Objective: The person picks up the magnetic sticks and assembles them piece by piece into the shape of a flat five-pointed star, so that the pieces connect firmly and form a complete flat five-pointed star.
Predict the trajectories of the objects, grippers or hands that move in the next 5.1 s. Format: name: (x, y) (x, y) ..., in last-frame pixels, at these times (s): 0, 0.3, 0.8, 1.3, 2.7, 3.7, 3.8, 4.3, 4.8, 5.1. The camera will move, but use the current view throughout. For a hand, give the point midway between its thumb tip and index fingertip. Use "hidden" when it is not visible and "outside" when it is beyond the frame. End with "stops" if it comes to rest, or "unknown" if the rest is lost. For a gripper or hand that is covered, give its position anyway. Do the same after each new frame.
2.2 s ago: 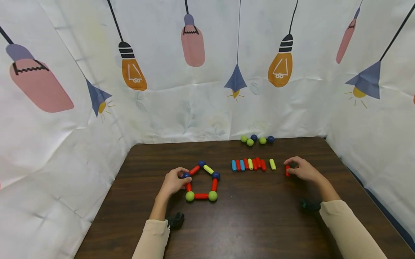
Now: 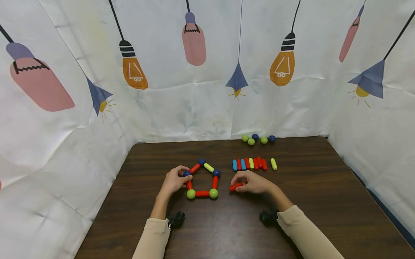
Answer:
red magnetic stick: (236, 186) (228, 187) (224, 189) (224, 189) (217, 193) stops
yellow-green magnetic stick: (274, 164) (274, 164) (274, 164) (274, 164) (274, 164) (279, 172) (279, 174) (270, 173) (245, 178) (232, 180)
right hand: (228, 189) (219, 190) (216, 192) (216, 192) (268, 162) (274, 174) (274, 175) (263, 175) (238, 180) (224, 182)

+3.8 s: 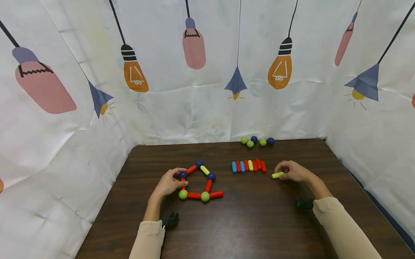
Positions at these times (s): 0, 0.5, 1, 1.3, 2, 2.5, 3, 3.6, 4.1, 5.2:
yellow-green magnetic stick: (278, 175) (268, 174) (244, 179) (231, 181) (221, 180) stops
right hand: (273, 177) (262, 176) (237, 182) (223, 184) (213, 183) (214, 183) (216, 185) (223, 178) (256, 150) (264, 143)

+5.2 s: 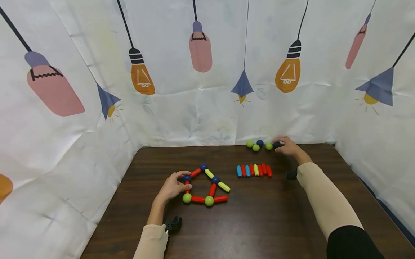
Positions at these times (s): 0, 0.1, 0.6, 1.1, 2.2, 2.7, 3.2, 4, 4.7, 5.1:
red magnetic stick: (220, 199) (220, 199) (220, 199) (220, 199) (220, 199) (220, 199) (220, 199) (221, 198) (206, 209) (206, 209)
yellow-green magnetic stick: (224, 186) (224, 186) (224, 186) (224, 186) (224, 186) (224, 186) (224, 186) (223, 187) (215, 199) (215, 200)
dark blue magnetic ball: (277, 145) (277, 145) (284, 152) (280, 157) (235, 191) (232, 193) (232, 194) (232, 193) (218, 213) (217, 213)
left hand: (184, 181) (185, 181) (184, 182) (185, 181) (185, 181) (185, 181) (185, 181) (184, 181) (187, 179) (199, 195)
right hand: (270, 147) (270, 148) (276, 155) (271, 159) (226, 195) (224, 196) (223, 197) (223, 196) (218, 207) (230, 182)

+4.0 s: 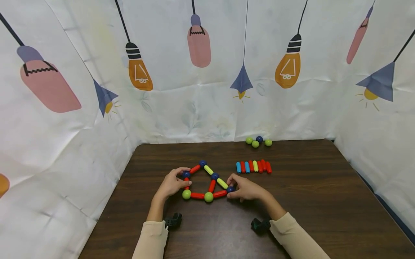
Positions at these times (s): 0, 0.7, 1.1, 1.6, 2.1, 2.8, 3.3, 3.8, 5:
red magnetic stick: (220, 194) (205, 206) (205, 206) (203, 205) (193, 197) stops
yellow-green magnetic stick: (222, 183) (214, 196) (214, 197) (214, 197) (204, 194) stops
dark blue magnetic ball: (231, 190) (217, 209) (216, 210) (214, 210) (199, 207) stops
red magnetic stick: (268, 167) (268, 167) (268, 167) (268, 167) (268, 167) (268, 167) (269, 167) (274, 168) (272, 183)
left hand: (183, 178) (186, 176) (198, 192) (200, 196) (193, 184) (191, 182) stops
right hand: (222, 192) (217, 204) (230, 179) (253, 162) (263, 159) (265, 164) (262, 165) (267, 168) (265, 186)

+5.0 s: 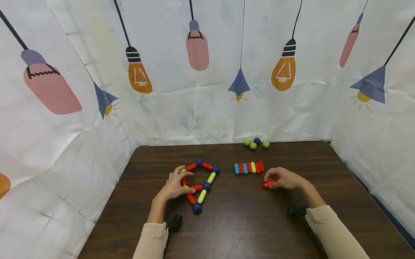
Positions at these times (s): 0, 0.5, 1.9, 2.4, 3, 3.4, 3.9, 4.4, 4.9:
red magnetic stick: (269, 183) (234, 184) (217, 186) stops
red magnetic stick: (261, 166) (261, 166) (261, 166) (261, 166) (273, 170) (280, 177) (274, 176) (253, 172) (231, 179)
right hand: (263, 186) (226, 187) (251, 164) (256, 168) (266, 172) (274, 180) (267, 179) (246, 176) (225, 181)

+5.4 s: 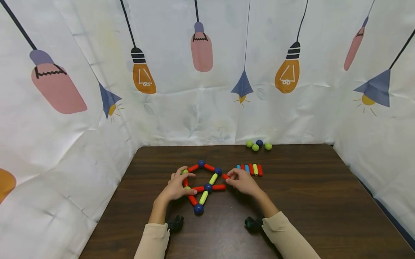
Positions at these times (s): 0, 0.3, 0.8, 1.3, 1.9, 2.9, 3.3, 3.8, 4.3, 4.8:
green magnetic ball: (268, 147) (268, 147) (268, 147) (268, 147) (268, 147) (268, 147) (268, 147) (268, 146) (268, 147) (274, 153)
right hand: (220, 181) (219, 180) (218, 179) (219, 179) (221, 180) (255, 157) (265, 150) (263, 148) (261, 148) (266, 153)

